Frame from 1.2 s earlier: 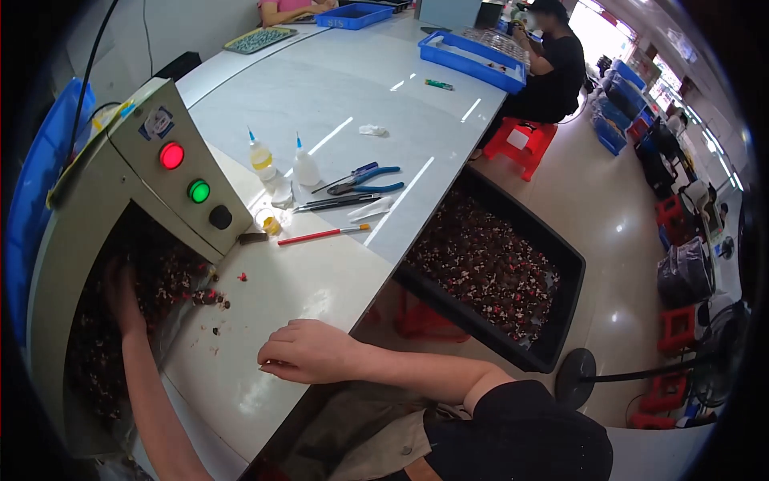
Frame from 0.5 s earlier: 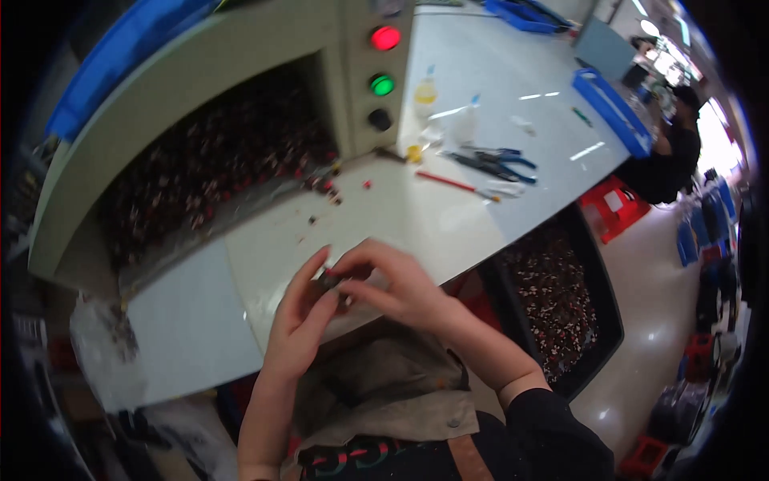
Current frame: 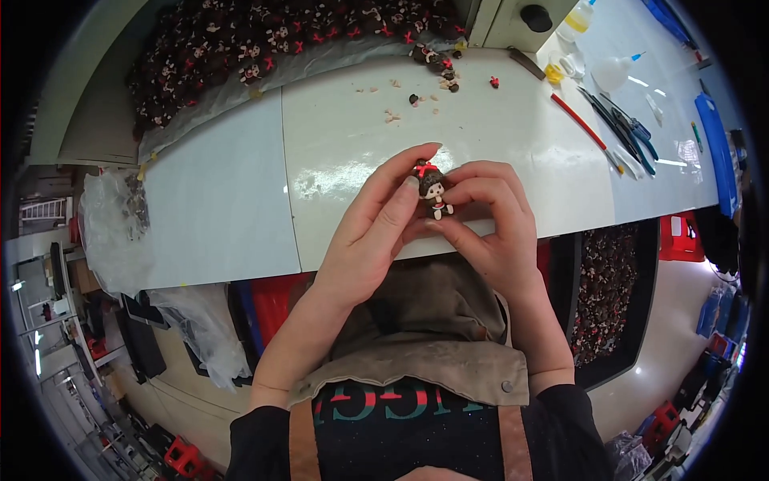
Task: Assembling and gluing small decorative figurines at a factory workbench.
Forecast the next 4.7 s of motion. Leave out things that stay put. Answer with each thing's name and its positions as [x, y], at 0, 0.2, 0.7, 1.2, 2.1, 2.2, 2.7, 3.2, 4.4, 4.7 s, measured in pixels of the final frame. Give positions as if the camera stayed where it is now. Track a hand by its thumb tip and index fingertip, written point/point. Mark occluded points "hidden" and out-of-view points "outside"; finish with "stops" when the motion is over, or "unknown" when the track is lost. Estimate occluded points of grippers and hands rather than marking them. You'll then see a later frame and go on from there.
small brown doll figurine with red bow: [433, 190] [433, 193] [434, 194] [437, 200] [446, 199] [439, 204] [428, 211] [434, 219] [445, 235] [443, 241]
black tweezers: [616, 130] [616, 130] [616, 130] [616, 130] [616, 130] [616, 130] [604, 114] [643, 115] [487, 235] [483, 243]
left hand: [406, 183]/[429, 151] [408, 185]/[432, 156] [406, 183]/[427, 160] [411, 201]/[432, 165] [427, 214]/[430, 175] [423, 222]/[418, 192] [429, 239]/[427, 180] [438, 252]/[432, 194] [453, 264]/[438, 209] [452, 268]/[436, 223]
right hand: [438, 224]/[451, 195] [437, 222]/[451, 194] [441, 226]/[456, 194] [439, 226]/[452, 191] [458, 223]/[458, 182] [462, 226]/[458, 178] [609, 121]/[607, 106] [632, 131]/[631, 107] [475, 250]/[483, 234] [470, 256]/[481, 239]

